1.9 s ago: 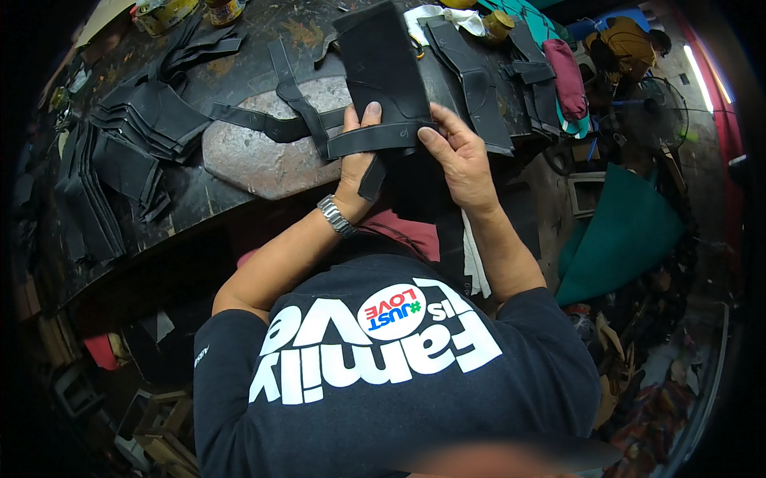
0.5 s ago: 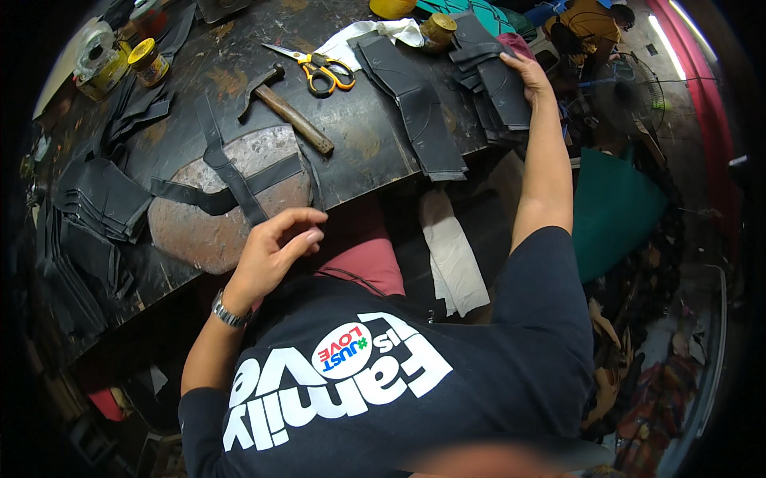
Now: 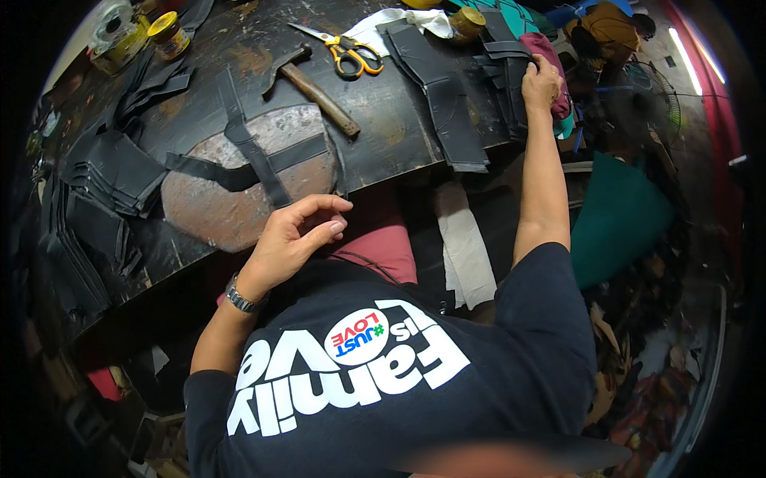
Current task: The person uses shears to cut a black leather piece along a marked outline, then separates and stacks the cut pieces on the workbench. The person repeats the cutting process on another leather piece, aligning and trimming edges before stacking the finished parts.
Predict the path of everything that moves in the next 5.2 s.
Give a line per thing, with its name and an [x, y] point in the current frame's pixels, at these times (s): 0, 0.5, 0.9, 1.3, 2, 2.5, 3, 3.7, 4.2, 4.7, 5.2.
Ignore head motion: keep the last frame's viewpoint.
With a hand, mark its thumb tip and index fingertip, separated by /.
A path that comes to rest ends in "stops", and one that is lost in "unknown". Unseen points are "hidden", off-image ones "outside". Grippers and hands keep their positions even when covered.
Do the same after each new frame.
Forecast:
black leather panel: [440, 92] [429, 93] [179, 227] [172, 261] [182, 270] [182, 263] [214, 222] [241, 226] [253, 213] [363, 167] [527, 72]
black leather strap: [245, 141] [245, 141] [245, 141] [237, 125] [229, 168] [236, 169] [204, 323] [247, 252] [268, 235] [394, 192] [507, 47]
black leather strap: [233, 178] [233, 178] [233, 178] [233, 178] [233, 178] [242, 170] [211, 323] [255, 247] [277, 229] [395, 194] [508, 51]
left hand: [338, 225]/[346, 207] [331, 229]/[341, 208] [262, 213]/[268, 180] [199, 272]/[198, 244] [186, 266]/[191, 237] [190, 256]/[194, 227] [231, 211]/[249, 190] [258, 224]/[270, 193] [235, 214]/[257, 189] [364, 213]/[366, 194] [317, 203]/[320, 186]
right hand: [527, 61]/[536, 52] [422, 97]/[451, 68] [276, 254]/[244, 166] [258, 138]/[268, 114] [239, 150]/[237, 141] [266, 163]/[264, 147] [256, 274]/[243, 245] [271, 196]/[267, 166] [300, 223]/[285, 171] [403, 188]/[403, 147] [533, 45]/[533, 42]

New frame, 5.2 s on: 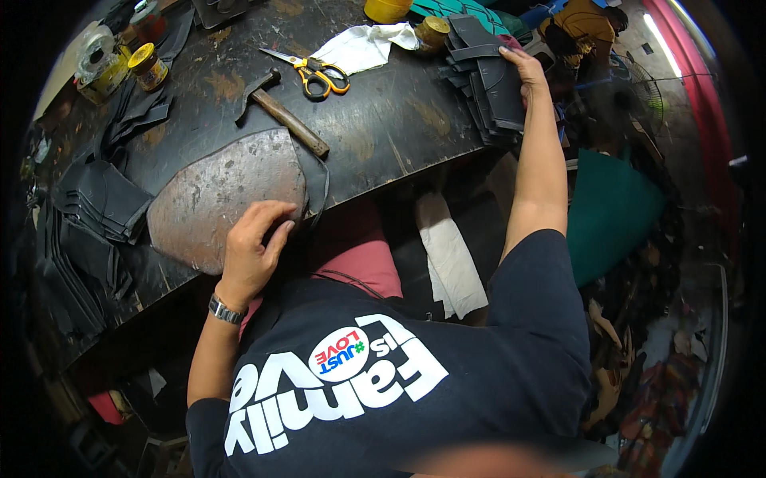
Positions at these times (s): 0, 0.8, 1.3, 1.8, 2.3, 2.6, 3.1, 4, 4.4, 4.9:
black leather panel: [494, 74] [476, 54] [467, 84] stops
black leather strap: [476, 53] hidden hidden [453, 62] stops
stack of black leather panels: [102, 200] [102, 200] [102, 200] [91, 212] [80, 207] [51, 221] [75, 247] [175, 159] [181, 164] [181, 164]
black leather panel with marked outline: hidden hidden hidden hidden hidden hidden hidden [229, 122] [235, 121] [218, 164]
yellow and black shears: [306, 67] [306, 67] [306, 67] [306, 67] [306, 67] [306, 67] [306, 67] [310, 64] [318, 68] [332, 213]
left hand: [291, 223]/[292, 206] [305, 226]/[303, 211] [296, 233]/[297, 221] [173, 276]/[171, 266] [100, 245]/[95, 231] [72, 235]/[86, 209] [62, 227]/[59, 208] [244, 146]/[200, 113] [236, 142]/[212, 126] [238, 193]/[235, 167]
right hand: [500, 47]/[502, 44] [468, 55]/[492, 35] [405, 39]/[434, 11] [146, 239]/[109, 196] [126, 198]/[108, 175] [94, 190]/[90, 178] [151, 279]/[106, 239] [328, 78]/[336, 71] [337, 82]/[347, 79] [338, 249]/[340, 235]

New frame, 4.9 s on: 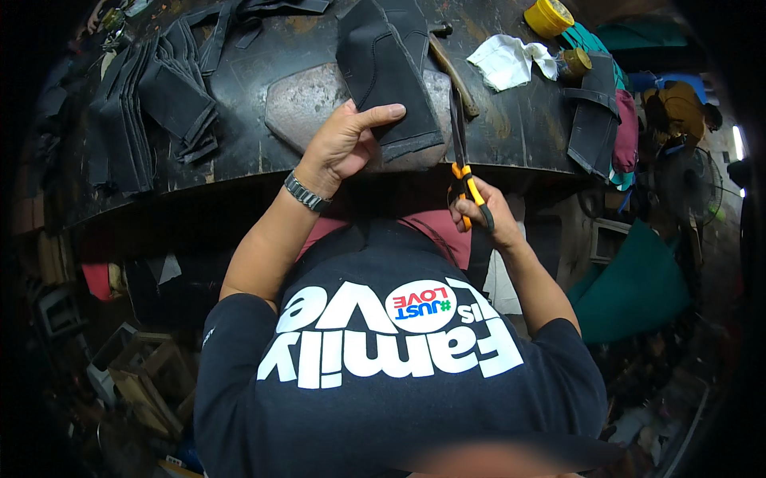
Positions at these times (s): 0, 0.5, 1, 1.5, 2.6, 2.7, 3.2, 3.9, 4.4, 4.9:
black leather panel with marked outline: [385, 74] [395, 99] [393, 100] [391, 102] [401, 119] [400, 119] [407, 123] [408, 141] [404, 140] [410, 156]
yellow and black shears: [462, 170] [471, 208] [468, 211] [468, 211] [466, 212] [466, 212] [468, 207] [464, 206] [461, 208] [458, 199]
left hand: [398, 109]/[396, 86] [420, 140]/[421, 122] [416, 145]/[421, 127] [417, 148]/[421, 129] [430, 173]/[432, 154] [430, 175]/[432, 155] [435, 187]/[437, 169] [420, 167]/[419, 148] [419, 171]/[419, 153] [422, 189]/[424, 167]
right hand: [454, 203]/[454, 192] [459, 250]/[467, 228] [458, 252]/[474, 239] [454, 251]/[479, 243] [448, 249]/[472, 241] [447, 249]/[470, 240] [447, 243]/[468, 235] [445, 246]/[451, 230] [446, 249]/[460, 240] [444, 239]/[452, 226]

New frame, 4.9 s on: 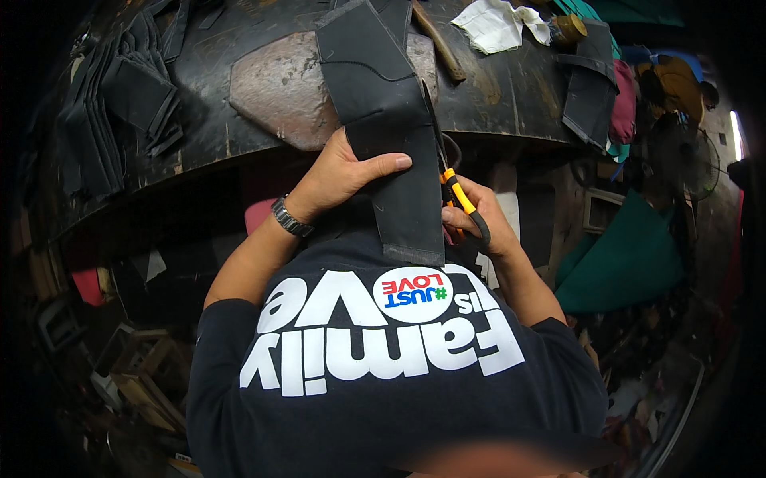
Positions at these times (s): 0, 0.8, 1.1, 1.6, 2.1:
left hand: [404, 161]/[406, 137] [382, 117]/[379, 93] [384, 119]/[380, 95] stops
right hand: [432, 215]/[440, 200] [423, 221]/[450, 213] [422, 221]/[449, 214] [423, 208]/[438, 193] [420, 201]/[440, 189]

